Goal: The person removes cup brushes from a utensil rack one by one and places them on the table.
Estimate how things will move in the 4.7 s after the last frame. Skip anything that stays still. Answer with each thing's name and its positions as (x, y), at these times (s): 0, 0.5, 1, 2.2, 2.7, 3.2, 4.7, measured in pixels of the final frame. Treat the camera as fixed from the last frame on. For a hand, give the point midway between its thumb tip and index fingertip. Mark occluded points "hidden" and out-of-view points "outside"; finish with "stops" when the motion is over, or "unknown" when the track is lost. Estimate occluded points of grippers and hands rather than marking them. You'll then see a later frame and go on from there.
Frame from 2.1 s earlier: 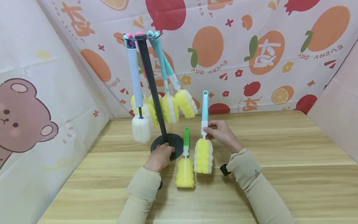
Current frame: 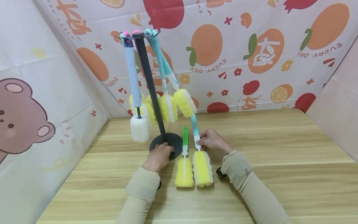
teal-handled yellow sponge brush: (200, 154) (199, 154) (199, 156) (199, 158) (199, 160) stops
right hand: (188, 143) (187, 144) (186, 146) (185, 151) (185, 152) (185, 151) (186, 139)

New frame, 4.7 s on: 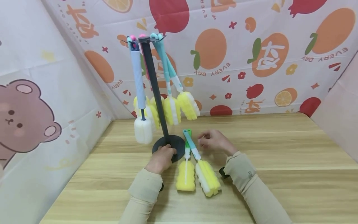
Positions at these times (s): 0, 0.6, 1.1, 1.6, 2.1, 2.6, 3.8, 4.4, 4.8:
right hand: (189, 141) (187, 126) (182, 112) (183, 105) (180, 98) (172, 99) (161, 92) (159, 93) (158, 95)

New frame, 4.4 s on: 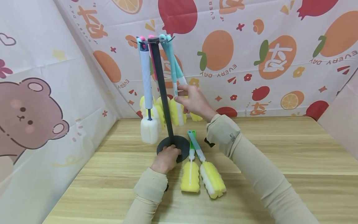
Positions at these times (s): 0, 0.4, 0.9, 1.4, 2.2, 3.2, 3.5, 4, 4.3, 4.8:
teal-handled yellow sponge brush: (175, 86) (176, 88) (175, 88) (178, 86) (185, 88) (193, 93) (194, 94) (196, 97) (198, 100) (200, 103)
right hand: (165, 93) (164, 95) (164, 98) (166, 95) (174, 97) (181, 101) (183, 102) (186, 104) (187, 106) (189, 108)

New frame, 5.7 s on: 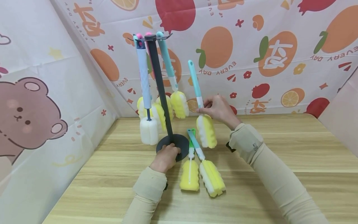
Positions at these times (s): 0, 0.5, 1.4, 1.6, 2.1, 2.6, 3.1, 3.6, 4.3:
teal-handled yellow sponge brush: (201, 106) (202, 110) (204, 116) (205, 117) (206, 123) (209, 127) (211, 131) (213, 136) (214, 142)
right hand: (190, 110) (192, 113) (194, 119) (194, 120) (197, 125) (198, 128) (201, 131) (202, 135) (204, 141)

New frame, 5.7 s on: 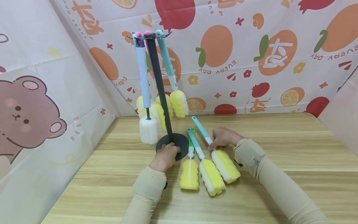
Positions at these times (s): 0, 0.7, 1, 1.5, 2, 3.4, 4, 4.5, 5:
right hand: (204, 150) (203, 152) (202, 152) (202, 153) (201, 152) (197, 134) (194, 124) (192, 120) (189, 111)

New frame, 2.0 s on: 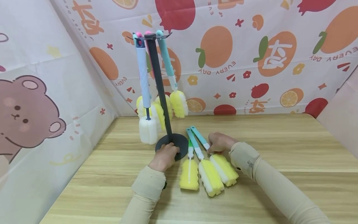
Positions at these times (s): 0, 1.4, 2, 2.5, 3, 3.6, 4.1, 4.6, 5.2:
right hand: (201, 152) (196, 134) (193, 124) (192, 120) (189, 111) (186, 103) (184, 98) (179, 97) (175, 91)

